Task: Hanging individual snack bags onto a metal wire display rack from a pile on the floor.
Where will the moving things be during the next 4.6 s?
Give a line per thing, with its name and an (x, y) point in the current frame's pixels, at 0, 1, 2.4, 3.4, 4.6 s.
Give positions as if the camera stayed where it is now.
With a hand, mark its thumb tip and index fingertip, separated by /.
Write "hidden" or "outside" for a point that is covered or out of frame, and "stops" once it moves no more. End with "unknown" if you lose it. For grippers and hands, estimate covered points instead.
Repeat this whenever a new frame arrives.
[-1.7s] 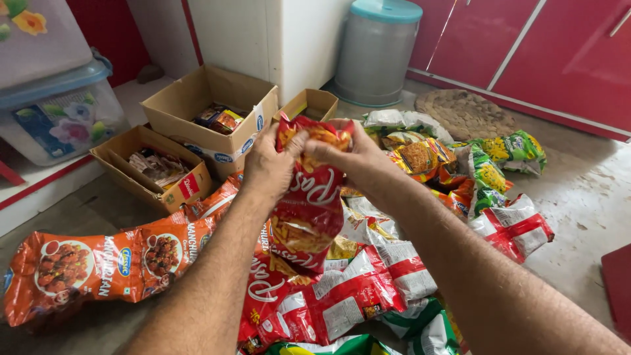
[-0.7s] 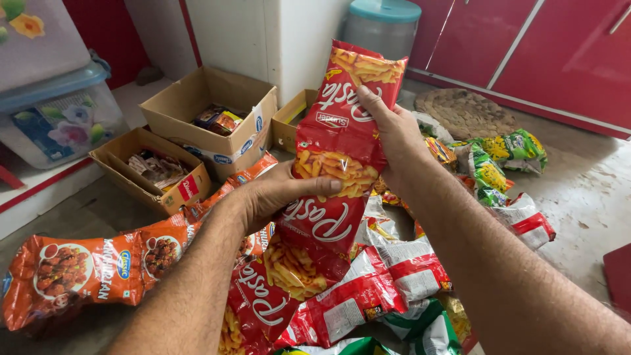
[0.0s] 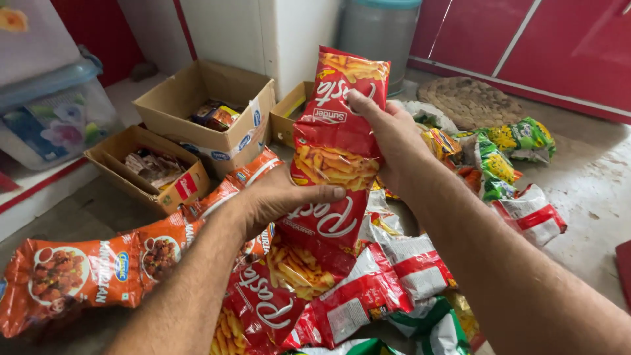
strip of red Pasta snack bags: (317, 217) (318, 209) (303, 207) (315, 191) (320, 195)
left hand: (342, 199)/(341, 165) (339, 188)/(342, 153) (319, 79)/(310, 84) (288, 69)/(307, 92) (341, 169)/(344, 143)
right hand: (355, 92)/(354, 99) (337, 92)/(343, 82) (319, 149)/(310, 143) (320, 148)/(301, 144) (383, 58)/(343, 80)

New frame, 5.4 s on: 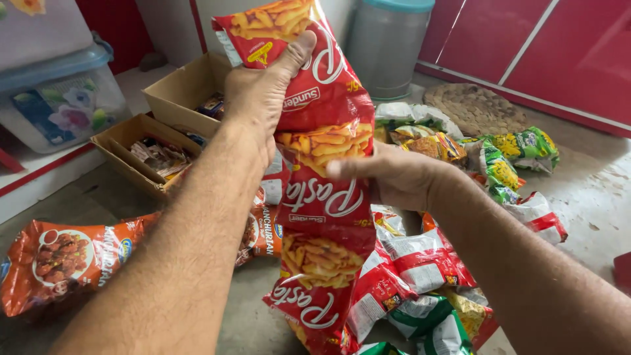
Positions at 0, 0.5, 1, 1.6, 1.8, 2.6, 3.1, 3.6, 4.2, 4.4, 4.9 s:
strip of red Pasta snack bags: (320, 177) (334, 188) (349, 163) (352, 161) (350, 152) (335, 159) (334, 158) (345, 157) (376, 140) (380, 135) (361, 150)
left hand: (312, 40)/(303, 53) (301, 50)/(323, 76) (337, 59)/(362, 96) (366, 93)/(368, 91) (352, 56)/(351, 60) (317, 45)/(310, 62) (312, 44)/(305, 63) (281, 45)/(292, 64) (319, 52)/(350, 82) (338, 47)/(378, 83) (371, 102)/(367, 87)
right hand: (331, 167)/(302, 149) (335, 138)/(315, 133) (385, 45)/(354, 58) (420, 32)/(351, 66) (406, 38)/(330, 91) (347, 174)/(326, 150) (341, 142)/(326, 144) (359, 187)/(332, 169) (389, 33)/(371, 40) outside/(390, 12) (421, 34)/(353, 64)

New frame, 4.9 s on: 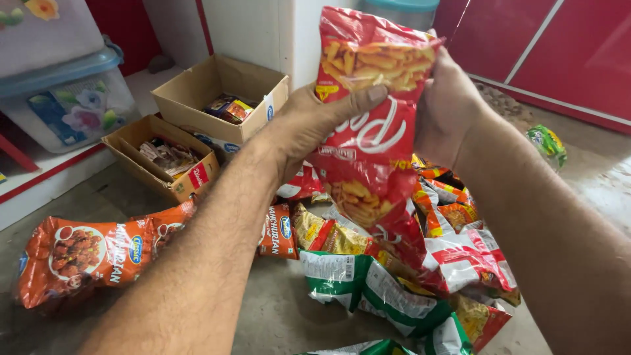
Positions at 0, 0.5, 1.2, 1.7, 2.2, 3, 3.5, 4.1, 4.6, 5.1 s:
strip of red Pasta snack bags: (370, 148) (335, 143) (366, 138) (378, 146) (327, 147) (326, 157) (358, 165) (349, 151) (304, 145) (257, 193)
left hand: (380, 100)/(377, 86) (322, 32)/(310, 45) (318, 43)/(353, 83) (380, 142)/(379, 138) (312, 43)/(305, 59) (275, 33)/(270, 52) (286, 65)/(315, 113) (352, 164)/(355, 146) (304, 150)/(268, 112) (225, 215)/(241, 183)
right hand: (431, 32)/(362, 63) (340, 151)/(326, 128) (391, 35)/(370, 48) (452, 10)/(395, 43) (364, 77)/(325, 99) (343, 183)/(324, 167) (368, 85)/(358, 94) (397, 65)/(387, 75) (320, 76)/(362, 63) (269, 134)/(320, 158)

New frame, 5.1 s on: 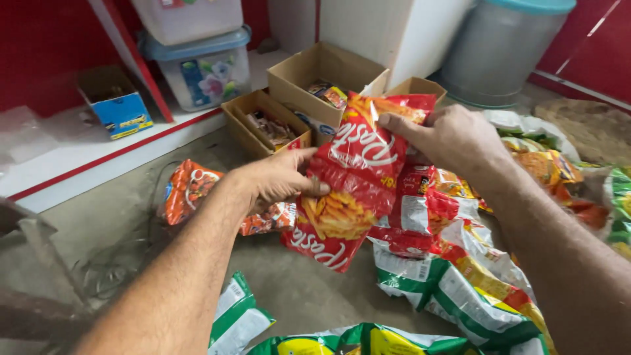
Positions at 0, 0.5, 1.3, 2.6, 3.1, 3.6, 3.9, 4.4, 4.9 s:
strip of red Pasta snack bags: (360, 177) (319, 192) (337, 203) (335, 193) (330, 188) (323, 197) (318, 204) (335, 213) (329, 211)
left hand: (329, 192)/(343, 165) (278, 222)/(292, 214) (304, 202)/(309, 204) (314, 170)/(322, 162) (299, 159)/(316, 149) (312, 160)/(314, 156) (310, 165)/(307, 161) (319, 167)/(320, 165) (305, 164)/(308, 161)
right hand: (386, 124)/(425, 154) (335, 161)/(376, 141) (347, 180)/(369, 180) (354, 182)/(372, 147) (352, 178)/(353, 173) (344, 213)/(335, 164) (331, 224)/(342, 191) (313, 188)/(325, 189) (313, 188)/(312, 187)

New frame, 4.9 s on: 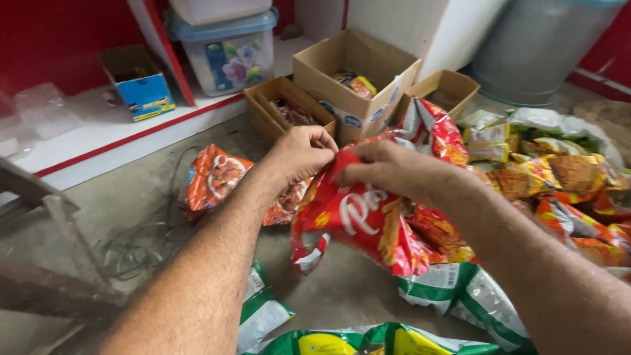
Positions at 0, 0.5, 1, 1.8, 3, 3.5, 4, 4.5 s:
strip of red Pasta snack bags: (355, 207) (333, 186) (325, 181) (321, 174) (239, 218) (258, 210) (249, 231) (238, 234)
left hand: (330, 156)/(333, 154) (292, 165)/(308, 166) (279, 141)/(298, 180) (269, 150)/(281, 158) (213, 184)/(232, 189) (199, 216)/(194, 175) (204, 232)/(194, 186) (166, 215)/(184, 227)
right hand: (342, 183)/(339, 181) (325, 153)/(316, 148) (321, 151)/(311, 142) (322, 138)/(325, 134) (229, 250)/(180, 171) (223, 221)/(208, 163) (207, 238)/(174, 183) (211, 241)/(180, 193)

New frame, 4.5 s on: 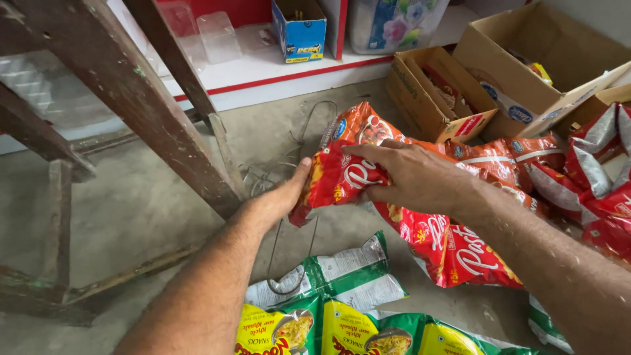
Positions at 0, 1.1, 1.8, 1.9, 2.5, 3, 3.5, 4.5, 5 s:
strip of red Pasta snack bags: (389, 202) (397, 198) (418, 179) (417, 185) (411, 185) (427, 189) (423, 207) (409, 213) (401, 216)
metal wire hanger rack: (284, 197) (290, 177) (313, 163) (313, 161) (308, 171) (314, 167) (341, 150) (339, 145) (333, 147)
left hand: (306, 160)/(305, 176) (293, 199)/(295, 189) (300, 188)/(310, 168) (301, 178)/(305, 166) (301, 168)/(303, 166) (310, 174)/(303, 159) (330, 172)/(344, 167) (327, 158)/(326, 167) (328, 160)/(327, 150)
right hand: (363, 201)/(343, 144) (372, 191)/(351, 136) (405, 172)/(395, 121) (400, 185)/(389, 122) (392, 175)/(377, 115) (421, 184)/(390, 145) (387, 190)/(364, 159) (383, 215)/(354, 159) (373, 224)/(369, 171)

